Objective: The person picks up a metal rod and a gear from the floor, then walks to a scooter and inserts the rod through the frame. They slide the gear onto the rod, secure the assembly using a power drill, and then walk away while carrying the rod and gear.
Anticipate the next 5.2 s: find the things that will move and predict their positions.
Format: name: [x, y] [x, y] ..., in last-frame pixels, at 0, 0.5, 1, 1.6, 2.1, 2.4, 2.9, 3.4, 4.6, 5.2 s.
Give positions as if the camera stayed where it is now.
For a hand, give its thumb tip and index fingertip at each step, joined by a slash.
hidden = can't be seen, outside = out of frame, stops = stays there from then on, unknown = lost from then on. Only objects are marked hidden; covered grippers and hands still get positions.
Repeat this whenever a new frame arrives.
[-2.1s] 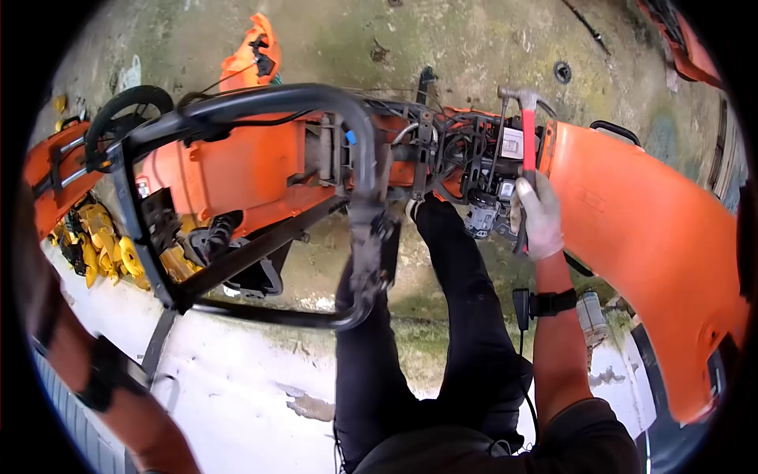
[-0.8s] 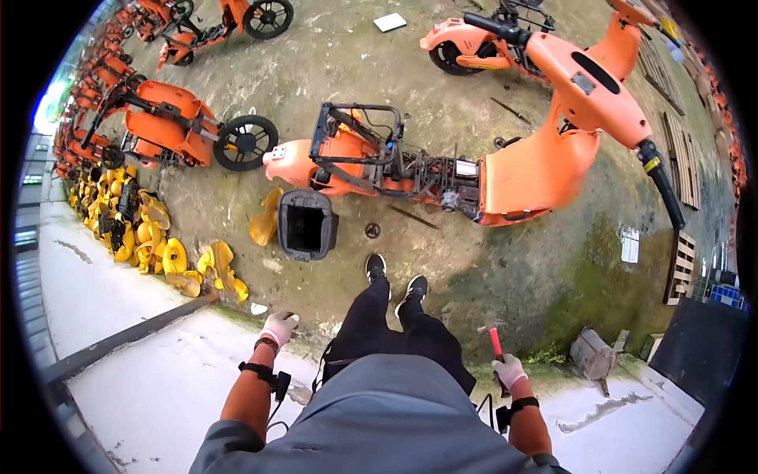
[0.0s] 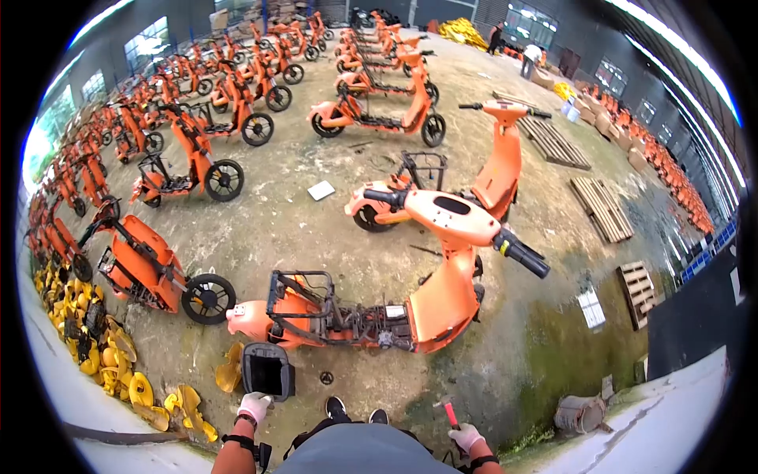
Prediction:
red-handled claw hammer: [451, 417] [449, 418] [447, 419] [447, 429] [449, 429] [452, 430] [452, 440] [452, 446] [291, 387] hidden

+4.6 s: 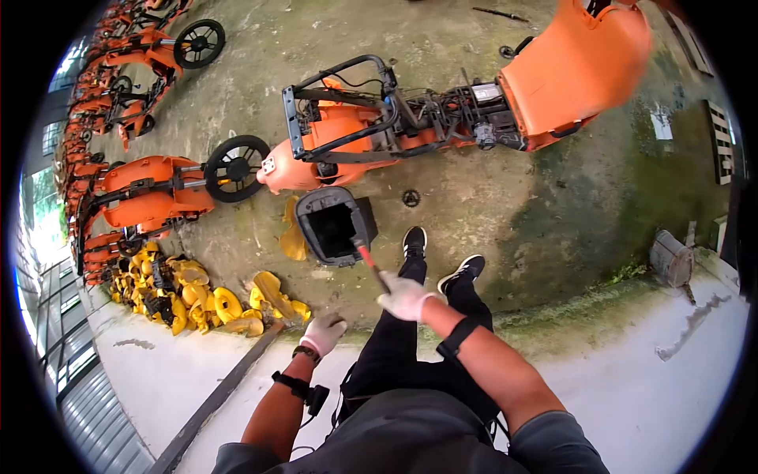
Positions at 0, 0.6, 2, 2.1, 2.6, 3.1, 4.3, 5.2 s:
black toothed gear: [411, 198] [411, 198] [413, 199] [414, 199] [434, 199] [434, 203] [425, 215] [444, 223]
small dark metal ring: [560, 184] hidden [522, 263] [523, 261] [493, 234] hidden hidden hidden
left hand: [344, 324]/[344, 322] [358, 293]/[356, 291] [419, 202]/[409, 197] [419, 202]/[410, 200] [433, 203]/[435, 188] [431, 206]/[433, 198] [428, 215]/[424, 214] [449, 212]/[447, 213]
right hand: [384, 297]/[386, 273] [565, 267]/[565, 260] [520, 268]/[525, 265] [521, 266]/[525, 262] [494, 230]/[493, 232] [474, 165]/[475, 160] [483, 143]/[487, 140] [493, 201]/[493, 201]

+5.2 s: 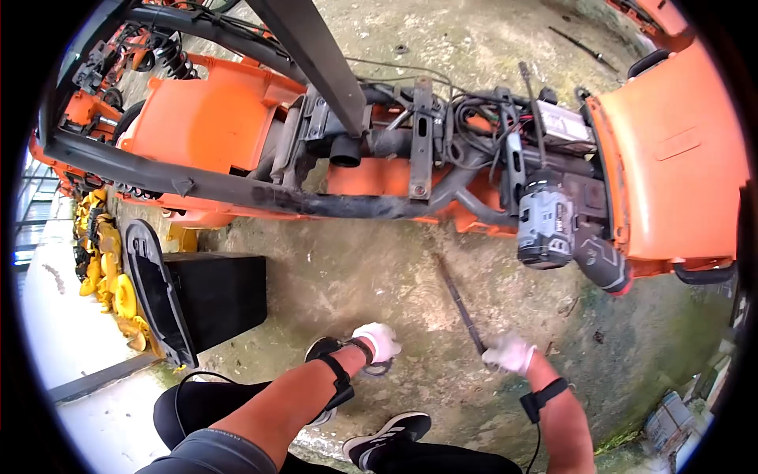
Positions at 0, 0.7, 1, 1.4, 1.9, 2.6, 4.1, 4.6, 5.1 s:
rusty metal axle rod: [463, 310] [478, 311] [461, 333] outside hidden hidden hidden hidden hidden
black toothed gear: [378, 361] [448, 344] [443, 357] outside hidden hidden hidden hidden hidden
left hand: [394, 346]/[390, 345] [471, 302]/[474, 315] [477, 314]/[474, 327] [423, 437]/[420, 468] unknown
right hand: [485, 358]/[486, 355] [492, 395]/[498, 389] [482, 410]/[475, 408] outside unknown

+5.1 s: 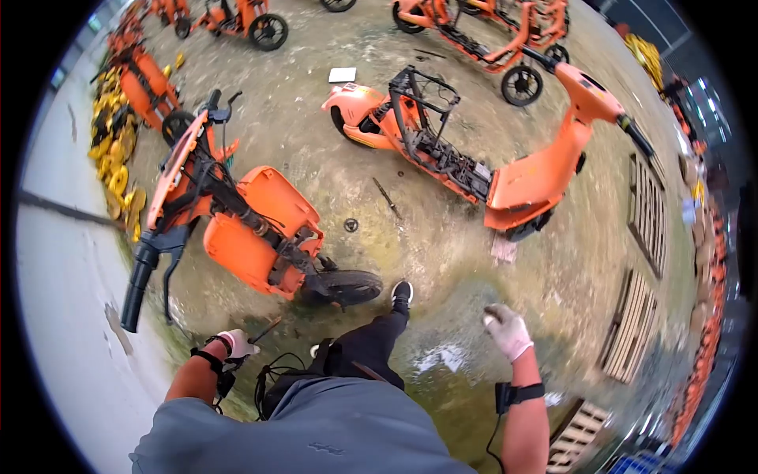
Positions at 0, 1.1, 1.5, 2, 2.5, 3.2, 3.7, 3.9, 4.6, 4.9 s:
rusty metal axle rod: [249, 342] [395, 185] [406, 209] [388, 220] [387, 216] [372, 218] [387, 216] [388, 219] [393, 222] [413, 207]
black toothed gear: hidden [401, 186] [417, 210] [397, 215] [395, 214] [380, 215] [395, 215] [396, 218] [398, 224] [419, 214]
rusty metal axle rod: [387, 198] [387, 198] [387, 198] [387, 198] [387, 198] [347, 225] [387, 203] [387, 206] [396, 196] [414, 193]
black toothed gear: [351, 225] [351, 225] [351, 225] [351, 225] [351, 225] [351, 225] [351, 225] [351, 225] [396, 200] [417, 200]
left hand: [258, 352]/[244, 352] [388, 170]/[396, 180] [408, 203]/[413, 205] [390, 213]/[399, 215] [390, 209]/[398, 212] [376, 211]/[383, 215] [388, 211]/[394, 214] [390, 214]/[395, 217] [387, 218]/[396, 223] [398, 203]/[417, 209]
right hand: [489, 319]/[489, 311] [459, 161]/[454, 163] [413, 178]/[409, 173] [400, 179]/[398, 171] [386, 187]/[388, 188] [350, 224]/[348, 221] [387, 204]/[389, 204] [387, 207]/[387, 203] [397, 195]/[398, 195] [415, 186]/[417, 190]

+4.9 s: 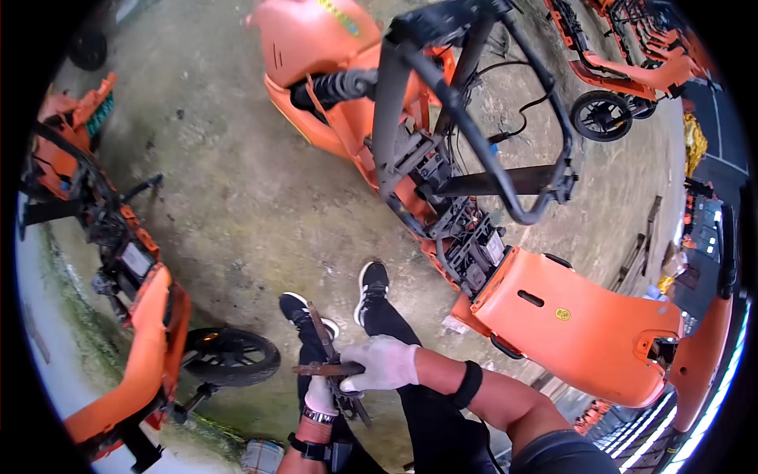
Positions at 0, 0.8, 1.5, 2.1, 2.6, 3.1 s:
black toothed gear: [346, 382] outside hidden hidden hidden hidden

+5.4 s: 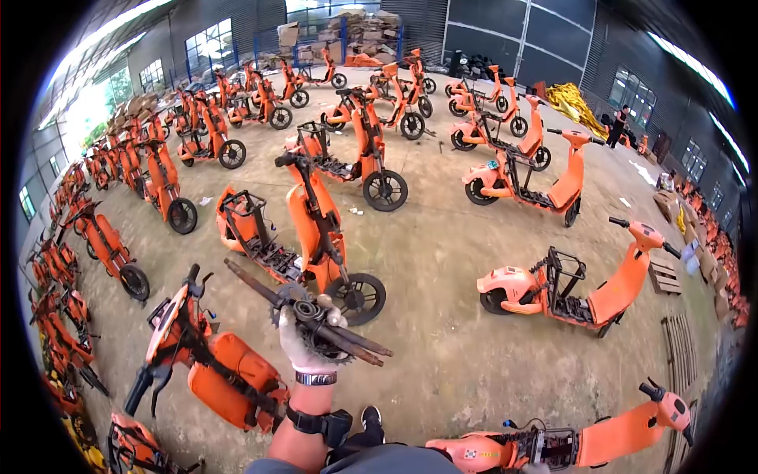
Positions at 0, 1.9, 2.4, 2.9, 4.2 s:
rusty metal axle rod: [302, 313] [439, 122] [429, 111] hidden [430, 119]
black toothed gear: [320, 335] [443, 118] [433, 108] hidden hidden
rusty metal axle rod: [320, 322] [438, 118] [428, 108] hidden [423, 118]
black toothed gear: [296, 308] [434, 112] [426, 104] hidden hidden
left hand: [282, 308]/[312, 298] [435, 111]/[440, 114] [427, 103]/[430, 105] unknown
right hand: [521, 466]/[521, 466] [512, 207]/[512, 211] [498, 149]/[498, 151] unknown

